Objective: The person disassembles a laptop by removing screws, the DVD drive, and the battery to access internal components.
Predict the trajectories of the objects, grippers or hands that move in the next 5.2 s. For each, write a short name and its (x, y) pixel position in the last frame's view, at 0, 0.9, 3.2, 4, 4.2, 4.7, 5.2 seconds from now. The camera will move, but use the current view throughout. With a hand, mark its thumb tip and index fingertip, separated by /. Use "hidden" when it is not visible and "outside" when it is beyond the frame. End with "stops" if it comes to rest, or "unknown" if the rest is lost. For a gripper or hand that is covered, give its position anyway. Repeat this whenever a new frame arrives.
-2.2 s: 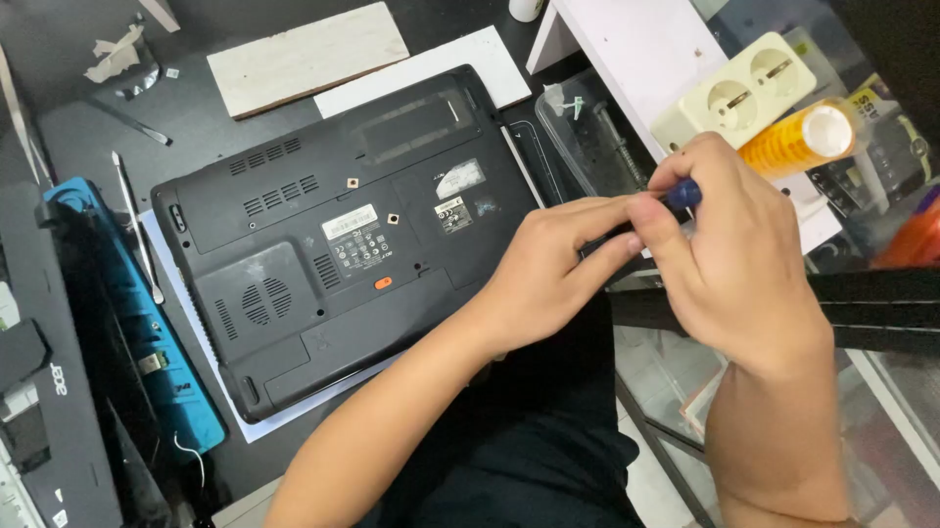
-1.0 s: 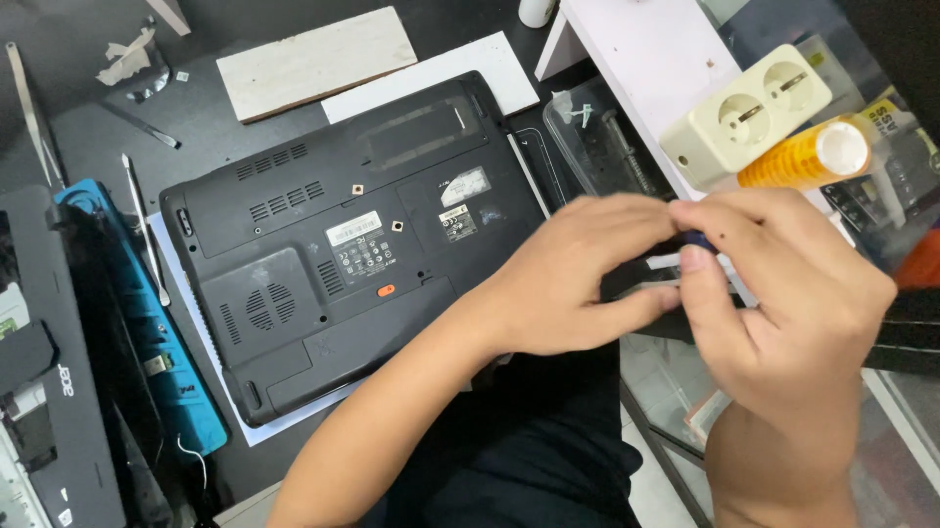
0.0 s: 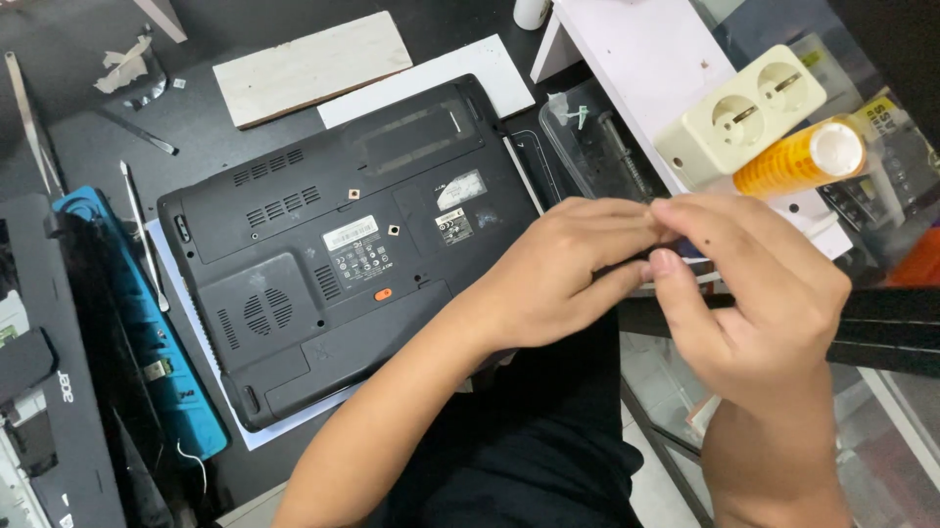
black screwdriver with blue cap: (654, 255) (644, 242) (635, 251) (54, 521) outside (84, 484) (51, 518)
left hand: (656, 272)/(669, 241) (635, 266)/(619, 224) (93, 460)/(94, 438) (150, 500)/(131, 482) (122, 504)/(99, 481) (139, 458)/(117, 426) (111, 502)/(88, 462)
right hand: (657, 247)/(671, 201) (643, 226)/(686, 192) (648, 245)/(660, 208) (67, 470)/outside (60, 490)/outside (9, 508)/outside outside

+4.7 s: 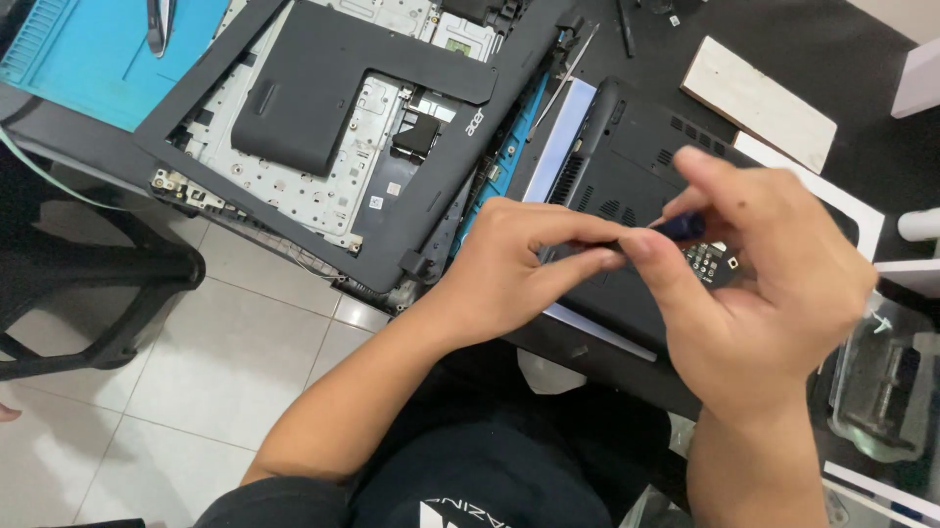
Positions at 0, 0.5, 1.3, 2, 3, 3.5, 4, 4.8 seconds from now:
black screwdriver with blue cap: (617, 243) (605, 244) (612, 252) (602, 255) (611, 261) (608, 254) (618, 251) (606, 262)
left hand: (612, 256)/(628, 225) (596, 266)/(612, 229) (607, 271)/(620, 236) (610, 266)/(598, 236) (611, 280)/(622, 243) (601, 296)/(633, 247) (598, 279)/(616, 247) (609, 284)/(608, 242)
right hand: (626, 219)/(676, 170) (627, 236)/(638, 193) (625, 239)/(640, 199) (601, 230)/(654, 194) (615, 247)/(653, 196) (638, 233)/(661, 178) (620, 240)/(664, 150) (618, 237)/(644, 226)

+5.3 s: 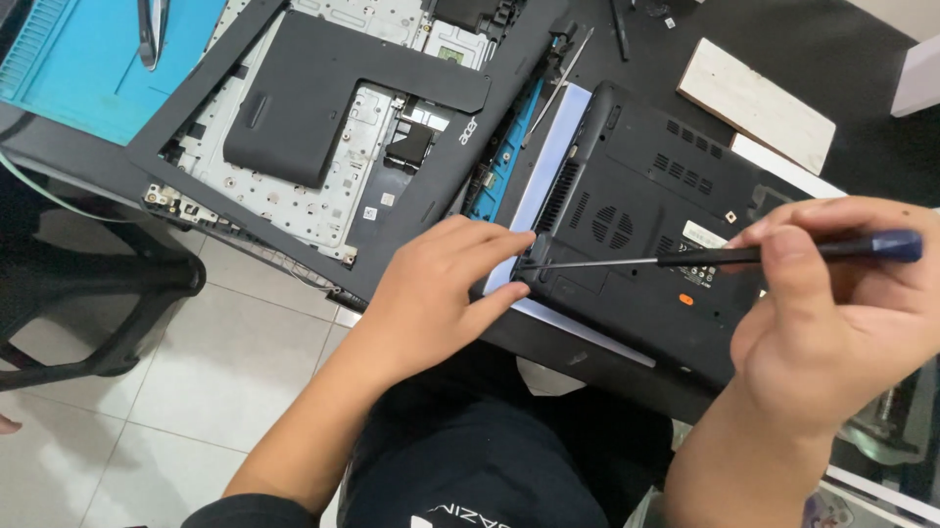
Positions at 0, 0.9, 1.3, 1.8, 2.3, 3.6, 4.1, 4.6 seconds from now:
black screwdriver with blue cap: (705, 257) (849, 394) outside (839, 350) (849, 337) (896, 390) (897, 361) hidden
black laptop with orange latch: (687, 246) (687, 246) (687, 246) (686, 273) (688, 264) (731, 285) (720, 277) (722, 277)
left hand: (517, 281)/(526, 235) (472, 227)/(469, 231) (475, 215)/(475, 221) (618, 230)/(585, 135) (611, 142)/(562, 116) (606, 162)/(605, 127) (574, 145)/(598, 112) (562, 132)/(625, 117)
right hand: (767, 227)/(799, 231) (923, 421)/(926, 416) outside (813, 320)/(830, 350) (822, 305)/(819, 325) (871, 347)/(869, 349) (873, 333)/(850, 339) (905, 325)/(854, 312)

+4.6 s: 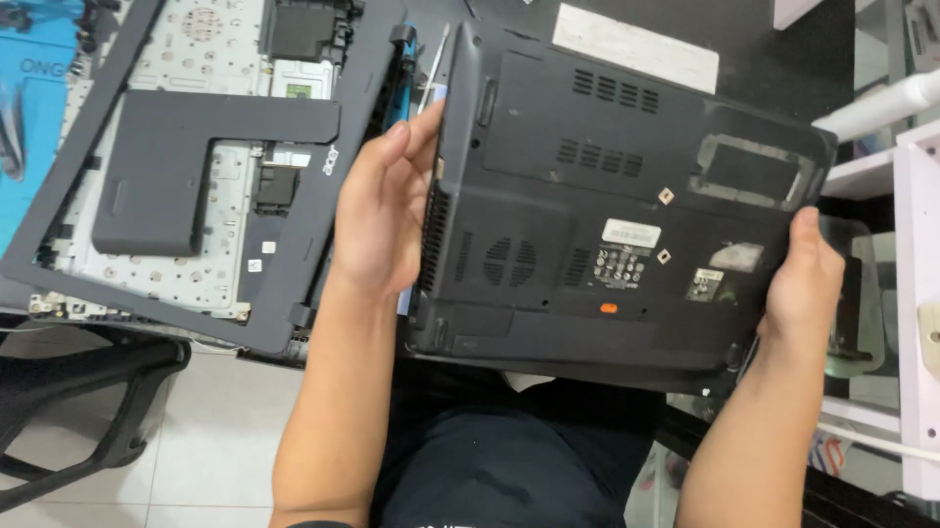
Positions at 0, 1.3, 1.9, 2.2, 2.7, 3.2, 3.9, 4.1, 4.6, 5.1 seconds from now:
black screwdriver with blue cap: hidden hidden hidden hidden hidden (864, 194) (765, 184) (743, 182) (734, 169) (732, 183)
black laptop with orange latch: (614, 220) (626, 225) (634, 230) (608, 213) (590, 215) (595, 213) stops
left hand: (396, 132)/(459, 98) (462, 168)/(449, 106) (431, 150)/(432, 106) (454, 127)/(465, 105) (469, 132)/(473, 114) (473, 137)/(474, 118) (477, 140)/(465, 119) (478, 138)/(463, 117) (478, 138)/(461, 118) (482, 137)/(463, 126)
right hand: (812, 211)/(770, 212) (871, 253)/(816, 234) (908, 259)/(843, 253) (810, 190)/(768, 207) (766, 186)/(743, 222) (850, 200)/(841, 230) (822, 130)/(806, 158) (793, 133)/(780, 161) (753, 135)/(809, 89) (758, 164)/(767, 138)

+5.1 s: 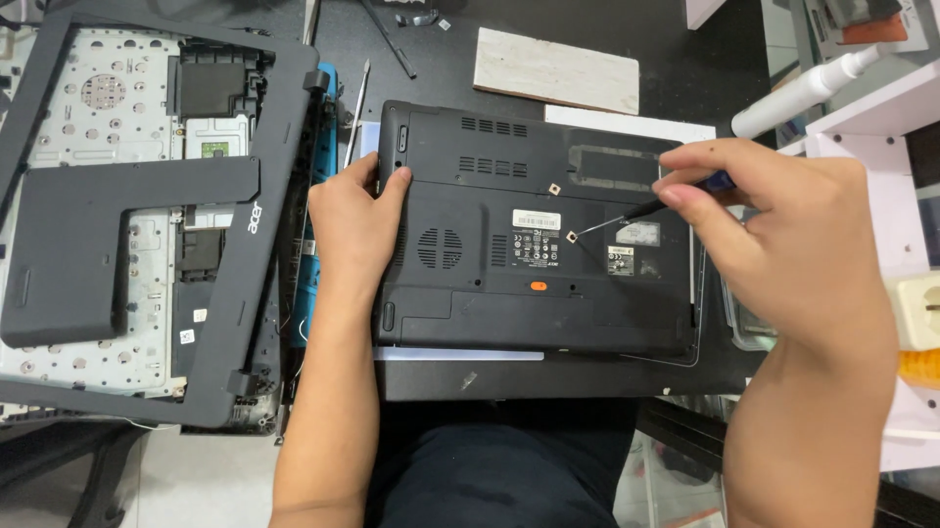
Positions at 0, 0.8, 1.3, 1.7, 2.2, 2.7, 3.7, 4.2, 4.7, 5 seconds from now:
black screwdriver with blue cap: (648, 208) (654, 191) (657, 173) (663, 176) (667, 190) (659, 201) (667, 195) stops
left hand: (404, 170)/(385, 160) (408, 179)/(369, 142) (657, 195)/(667, 159) (683, 192)/(662, 161) (693, 202)/(681, 172) (693, 212)/(694, 181) (688, 206)/(686, 169) (689, 204)/(660, 178) (681, 204)/(667, 163) (679, 209)/(696, 172)
right hand: (670, 187)/(674, 160) (670, 149)/(720, 115) (665, 176)/(669, 131) (691, 142)/(710, 121) (713, 145)/(737, 139) (716, 165)/(736, 161) (719, 157)/(737, 134) (697, 172)/(731, 133) (677, 188)/(717, 134) (693, 165)/(713, 128)

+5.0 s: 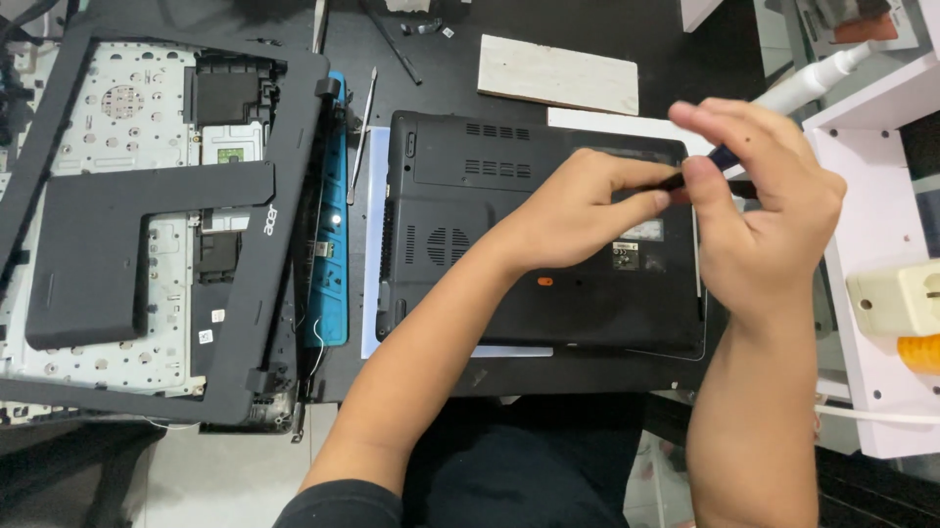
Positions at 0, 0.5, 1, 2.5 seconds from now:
left hand: (671, 201)/(686, 166) (670, 203)/(682, 168) (666, 199)/(680, 170) (656, 201)/(665, 166)

